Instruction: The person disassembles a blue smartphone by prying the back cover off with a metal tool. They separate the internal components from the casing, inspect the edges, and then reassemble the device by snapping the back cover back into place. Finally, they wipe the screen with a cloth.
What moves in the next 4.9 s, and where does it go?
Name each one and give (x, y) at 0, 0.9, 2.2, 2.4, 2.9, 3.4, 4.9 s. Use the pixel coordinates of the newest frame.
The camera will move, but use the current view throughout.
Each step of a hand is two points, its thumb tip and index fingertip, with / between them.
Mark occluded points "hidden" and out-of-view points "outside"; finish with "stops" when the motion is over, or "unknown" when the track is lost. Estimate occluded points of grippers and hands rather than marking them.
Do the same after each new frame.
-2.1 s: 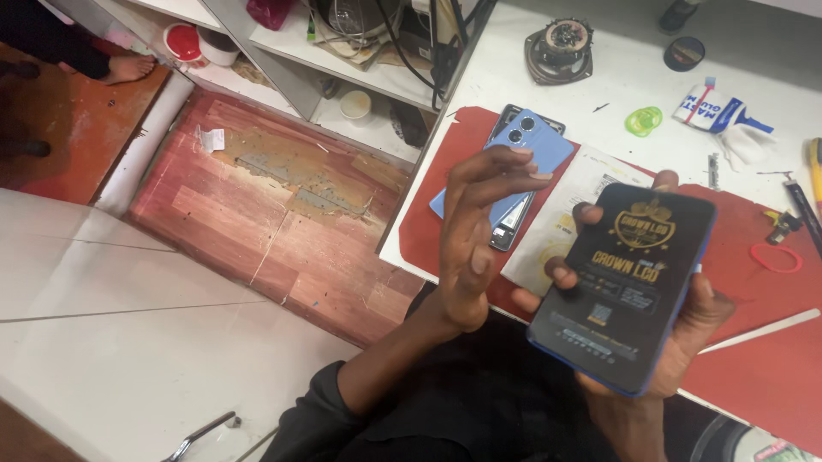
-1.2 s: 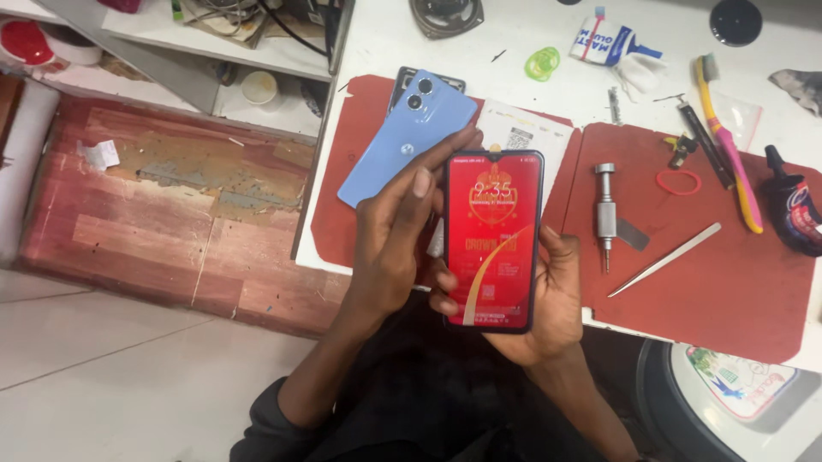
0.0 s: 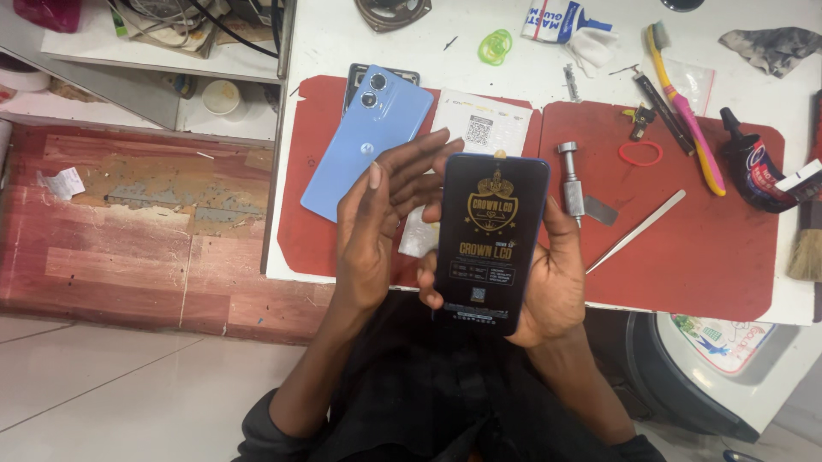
blue smartphone with Crown LCD screen film: (491, 244) (495, 252) (495, 249) (493, 248) (490, 250) (496, 251) (510, 240)
left hand: (369, 167)/(437, 140) (384, 173)/(445, 170) (386, 169)/(443, 166) (387, 170)/(444, 165) (385, 173)/(448, 159) (391, 176)/(446, 162) (396, 170)/(436, 150)
right hand: (558, 190)/(450, 170) (565, 201)/(444, 185) (556, 204)/(464, 183) (560, 207)/(464, 182) (559, 199)/(465, 186) (565, 196)/(458, 191) (566, 208)/(489, 176)

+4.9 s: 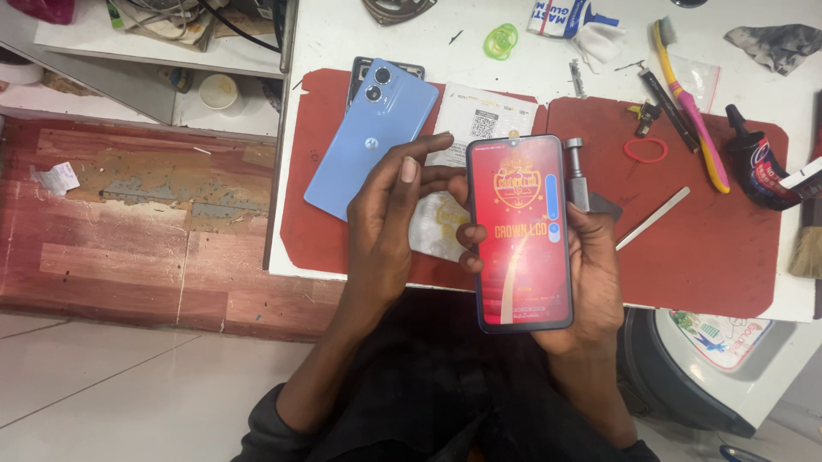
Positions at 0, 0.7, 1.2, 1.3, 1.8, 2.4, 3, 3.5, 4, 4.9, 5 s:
blue smartphone with Crown LCD screen film: (519, 234) (514, 233) (524, 222) (524, 221) (530, 220) (652, 216) (555, 214) (561, 157) (560, 143) (532, 161) (533, 160)
left hand: (408, 162)/(447, 143) (413, 165)/(456, 152) (415, 166)/(458, 158) (416, 166)/(457, 158) (430, 172)/(464, 165) (508, 247)/(506, 198) (551, 193)/(571, 166) (557, 151)/(577, 126) (553, 163)/(562, 130) (542, 127)/(556, 117) (537, 125)/(552, 115)
right hand: (576, 202)/(499, 169) (569, 198)/(496, 167) (579, 198)/(507, 165) (578, 199)/(505, 168) (590, 198)/(519, 162) (716, 210)/(654, 159) (622, 197)/(561, 208) (678, 98)/(670, 73) (626, 76)/(616, 77) (574, 100)/(598, 70) (571, 91)/(597, 68)

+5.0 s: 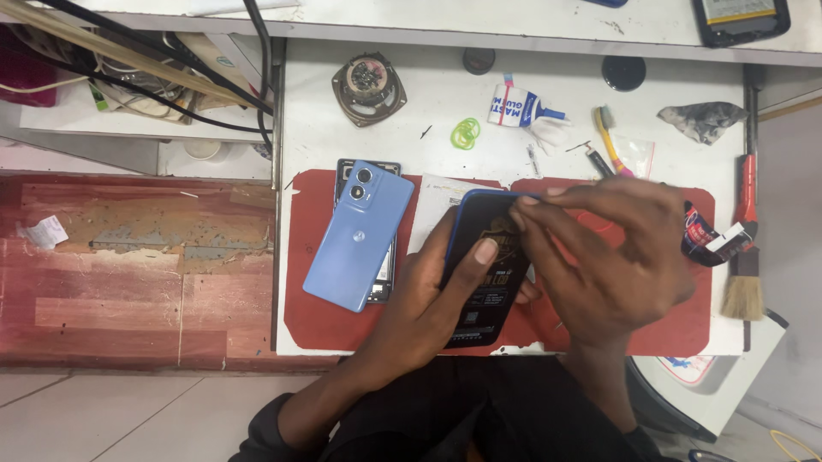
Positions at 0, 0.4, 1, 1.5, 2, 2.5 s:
blue smartphone with Crown LCD screen film: (487, 266) (485, 261) (485, 262) (492, 272) (479, 279) (449, 273)
left hand: (486, 246)/(504, 215) (478, 237)/(499, 210) (484, 237)/(506, 212) (495, 251)/(508, 224) (473, 241)/(501, 212) (434, 241)/(455, 200)
right hand: (516, 206)/(534, 197) (507, 217)/(520, 210) (508, 204)/(528, 197) (518, 207)/(510, 198) (571, 188)/(541, 172) (516, 275)/(490, 244)

